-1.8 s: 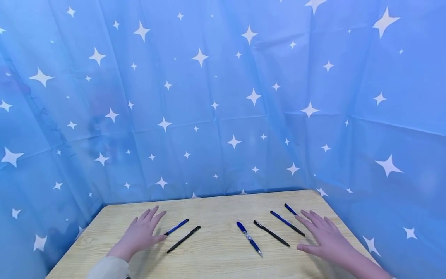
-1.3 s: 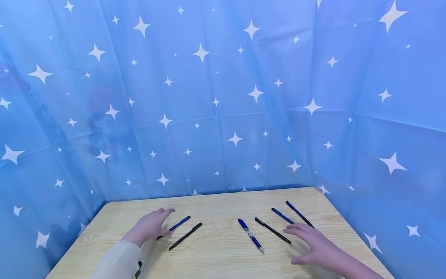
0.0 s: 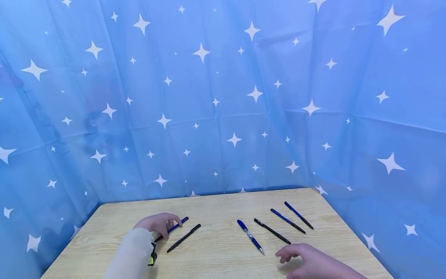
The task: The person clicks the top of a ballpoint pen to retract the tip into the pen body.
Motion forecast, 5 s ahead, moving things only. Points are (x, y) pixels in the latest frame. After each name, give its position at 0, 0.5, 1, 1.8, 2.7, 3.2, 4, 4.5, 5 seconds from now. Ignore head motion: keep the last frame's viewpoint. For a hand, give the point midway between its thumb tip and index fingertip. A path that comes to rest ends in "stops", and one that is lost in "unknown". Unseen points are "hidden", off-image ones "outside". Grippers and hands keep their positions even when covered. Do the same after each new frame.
slim blue pen with black grip: (172, 229) (173, 230) (176, 228) (200, 215) (225, 207) (236, 209) stops
left hand: (179, 234) (180, 234) (183, 230) (205, 219) (232, 211) (242, 216) stops
right hand: (288, 266) (278, 256) (266, 242) (248, 221) (248, 195) (245, 192) stops

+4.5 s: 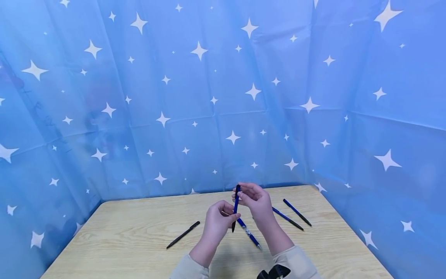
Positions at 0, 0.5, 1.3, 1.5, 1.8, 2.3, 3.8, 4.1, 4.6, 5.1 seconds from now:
slim blue pen with black grip: (236, 208) (233, 207) (224, 201) (218, 202) (210, 203) (196, 206) (166, 228) stops
left hand: (244, 213) (241, 213) (231, 209) (225, 209) (217, 210) (202, 210) (173, 233) (172, 235) (173, 230) (187, 233)
right hand: (244, 189) (242, 188) (243, 191) (245, 194) (246, 201) (252, 215) (271, 256) (272, 258) (269, 245) (258, 243)

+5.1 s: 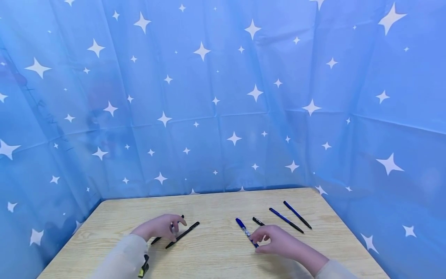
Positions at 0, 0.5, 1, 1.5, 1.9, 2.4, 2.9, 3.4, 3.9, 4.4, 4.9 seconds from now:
black pen: (183, 235) (182, 235) (184, 237) (192, 235) (201, 226) (213, 218) (225, 209) (234, 202) (242, 203) stops
left hand: (186, 234) (187, 241) (187, 244) (194, 242) (201, 232) (214, 224) (229, 215) (241, 210) (250, 213) stops
right hand: (257, 245) (252, 246) (251, 244) (248, 236) (245, 227) (244, 215) (246, 203) (250, 186) stops

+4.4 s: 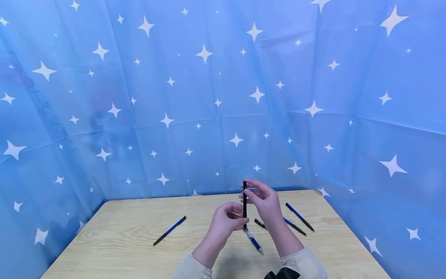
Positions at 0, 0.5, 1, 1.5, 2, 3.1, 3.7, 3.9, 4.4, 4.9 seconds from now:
black pen: (245, 205) (244, 207) (243, 206) (241, 208) (234, 206) (202, 214) (189, 225) (184, 228) (177, 233) (178, 234)
left hand: (252, 216) (251, 218) (249, 217) (248, 219) (240, 217) (209, 219) (195, 231) (189, 234) (181, 239) (182, 241)
right hand: (250, 185) (250, 186) (250, 186) (248, 187) (249, 187) (256, 212) (258, 234) (260, 240) (263, 248) (264, 247)

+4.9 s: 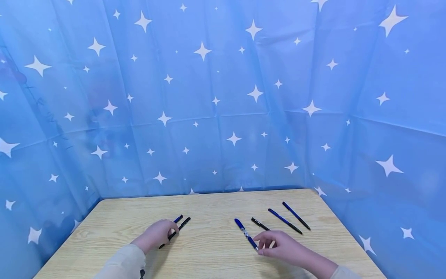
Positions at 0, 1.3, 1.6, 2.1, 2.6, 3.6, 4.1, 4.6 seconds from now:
blue and silver ballpoint pen: (247, 236) (247, 236) (247, 236) (248, 235) (247, 233) (240, 221) (234, 212) (230, 207)
left hand: (178, 240) (213, 237) (220, 238) (228, 241) (233, 232) (232, 200) (234, 192) (234, 187)
right hand: (261, 246) (251, 239) (251, 240) (252, 242) (253, 238) (246, 225) (240, 218) (236, 215)

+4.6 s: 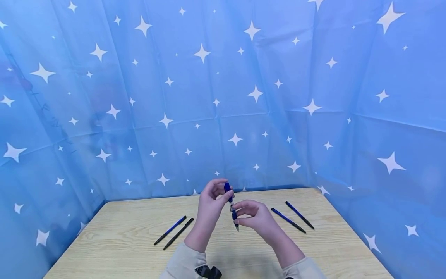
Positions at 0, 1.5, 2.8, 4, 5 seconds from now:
blue and silver ballpoint pen: (232, 207) (230, 210) (241, 215) (252, 231) (251, 235)
left hand: (236, 187) (234, 189) (223, 207) (218, 234) (216, 238)
right hand: (239, 214) (236, 216) (249, 219) (259, 235) (259, 240)

